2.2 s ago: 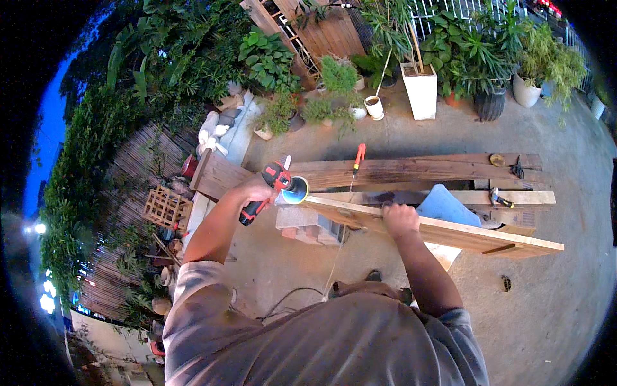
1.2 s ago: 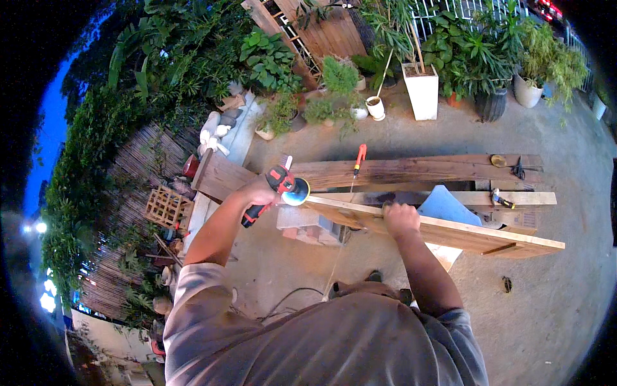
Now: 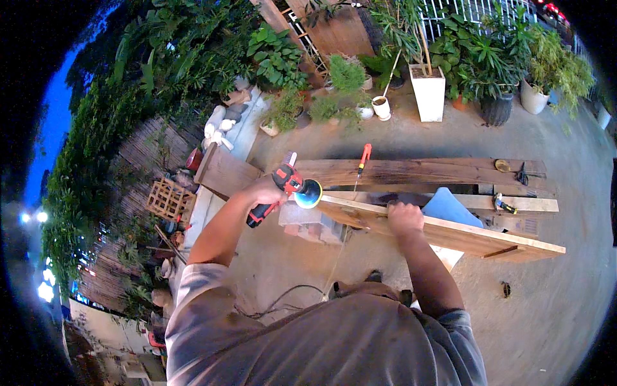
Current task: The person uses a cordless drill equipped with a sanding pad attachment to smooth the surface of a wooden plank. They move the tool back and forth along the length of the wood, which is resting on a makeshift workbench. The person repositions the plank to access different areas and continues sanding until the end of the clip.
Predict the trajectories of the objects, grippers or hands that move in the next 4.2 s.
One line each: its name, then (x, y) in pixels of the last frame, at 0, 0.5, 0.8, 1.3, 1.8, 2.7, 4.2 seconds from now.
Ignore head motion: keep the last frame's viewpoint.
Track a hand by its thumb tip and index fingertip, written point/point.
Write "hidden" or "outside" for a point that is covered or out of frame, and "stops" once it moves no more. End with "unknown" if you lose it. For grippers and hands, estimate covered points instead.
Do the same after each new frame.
red cordless drill with sanding pad: (286, 180) (280, 180) (283, 180) (269, 185) (270, 187) (271, 188) (271, 225)
left hand: (280, 203)/(280, 199) (280, 202)/(278, 199) (282, 200)/(279, 200) (265, 204)/(266, 201) (267, 205)/(265, 205) (271, 205)/(269, 203) (266, 239)/(263, 239)
right hand: (392, 214)/(394, 214) (390, 212)/(396, 214) (391, 214)/(395, 215) (395, 220)/(399, 219) (400, 223)/(405, 222) (396, 222)/(400, 222) (394, 222)/(398, 221)

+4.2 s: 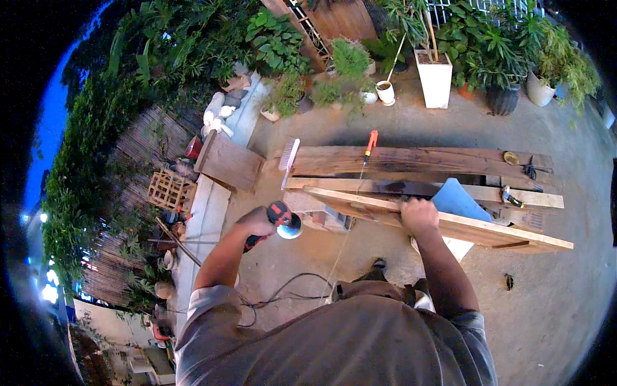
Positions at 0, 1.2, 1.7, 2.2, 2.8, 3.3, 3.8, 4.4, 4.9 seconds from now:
red cordless drill with sanding pad: (278, 215) (269, 178) (269, 179) (272, 182) (276, 180) (279, 179) (285, 180) (291, 187) (290, 188)
left hand: (273, 231)/(270, 230) (267, 198)/(265, 196) (268, 199)/(267, 197) (267, 202)/(265, 200) (273, 198)/(272, 194) (277, 198)/(275, 195) (282, 199)/(280, 196) (285, 206)/(283, 202) (288, 205)/(287, 199)

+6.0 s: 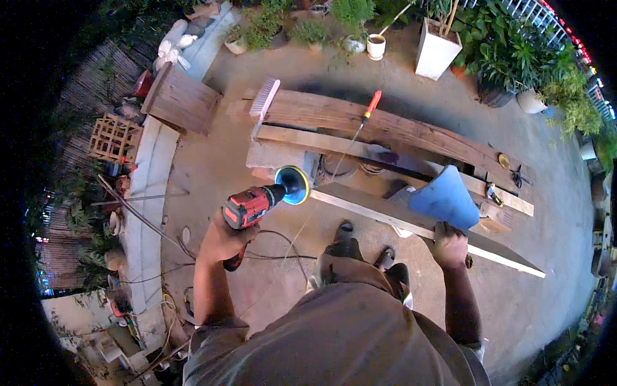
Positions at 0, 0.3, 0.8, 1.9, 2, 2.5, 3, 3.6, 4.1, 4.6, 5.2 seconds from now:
red cordless drill with sanding pad: (251, 206) (253, 204) (250, 203) (252, 223) (252, 224) (248, 227) (243, 187) (242, 204) (244, 206) (235, 208) (244, 209)
wide wooden plank panel: (424, 224) (424, 228) (417, 229) (420, 222) (420, 222) (420, 221) (411, 230) stops
left hand: (255, 231)/(253, 214) (250, 228)/(250, 211) (251, 232)/(251, 219) (258, 248)/(258, 232) (259, 248)/(258, 232) (253, 251)/(252, 233) (233, 216)/(243, 195) (239, 231)/(243, 213) (242, 232)/(246, 214) (236, 232)/(238, 215) (246, 235)/(245, 216)
right hand: (428, 235)/(438, 223) (424, 246)/(435, 232) (421, 251)/(431, 238) (429, 241)/(440, 232) (429, 242)/(440, 232) (429, 239)/(442, 232) (424, 255)/(433, 246) stops

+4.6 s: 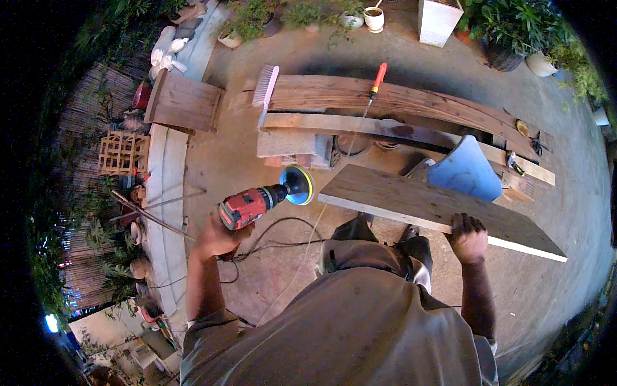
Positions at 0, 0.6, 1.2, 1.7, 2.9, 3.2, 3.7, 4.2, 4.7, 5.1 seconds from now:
red cordless drill with sanding pad: (247, 207) (255, 207) (251, 199) (259, 193) (272, 163) (282, 160) (309, 164) (311, 263) (308, 255) (337, 241)
wide wooden plank panel: (435, 206) (436, 206) (440, 207) (446, 208) (440, 214) (437, 217) (441, 218) (457, 179) (457, 198) (437, 219)
left hand: (251, 231)/(250, 213) (261, 233)/(258, 213) (253, 225)/(255, 208) (258, 219)/(263, 205) (257, 185)/(267, 178) (267, 181)/(276, 176) (311, 178)/(308, 178) (314, 254)/(313, 256) (307, 255)/(309, 258) (318, 227)/(330, 220)
right hand: (447, 230)/(456, 219) (447, 233)/(455, 219) (450, 234)/(459, 223) (453, 231)/(462, 222) (451, 239)/(459, 228) (452, 247)/(457, 233) (458, 243)/(463, 229) (467, 197)/(484, 189) (482, 219)/(482, 199) (431, 260)/(426, 240)

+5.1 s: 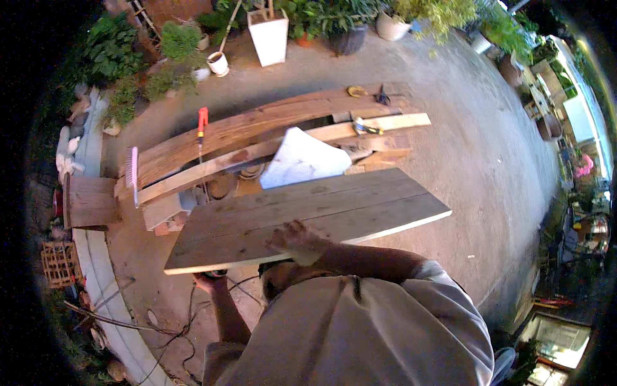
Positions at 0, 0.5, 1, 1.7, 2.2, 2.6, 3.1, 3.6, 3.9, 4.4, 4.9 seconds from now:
red cordless drill with sanding pad: (214, 275) (237, 289) (247, 287) (242, 260) (236, 272) (209, 275) (189, 250) (190, 251) (194, 249) (191, 250) (184, 252)
wide wooden plank panel: (305, 219) (307, 232) (300, 235) (298, 211) (298, 201) (291, 184) stops
left hand: (193, 269)/(200, 259) (213, 281)/(220, 269) (223, 274)/(235, 266) (225, 238)/(236, 237) (234, 267)/(235, 269) (219, 277)/(215, 277) (199, 255)/(196, 253) (200, 256)/(197, 255) (204, 257)/(201, 257) (199, 257)/(197, 257) (193, 255)/(191, 256)
right hand: (287, 259)/(269, 242) (280, 278)/(267, 259) (331, 175)/(343, 159) (373, 156)/(376, 160) (349, 184)/(354, 166) (332, 223)/(334, 200) (286, 199)/(309, 168) (288, 201)/(312, 168) stops

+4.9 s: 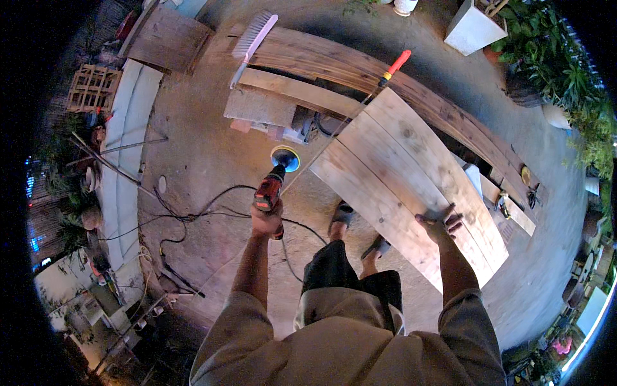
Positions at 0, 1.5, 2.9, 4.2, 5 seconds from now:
red cordless drill with sanding pad: (270, 189) (279, 188) (290, 181) (300, 202) (295, 205)
left hand: (280, 200)/(276, 199) (282, 206)/(277, 196) (288, 199)/(284, 190) (301, 219)/(297, 210) (299, 223)/(293, 211)

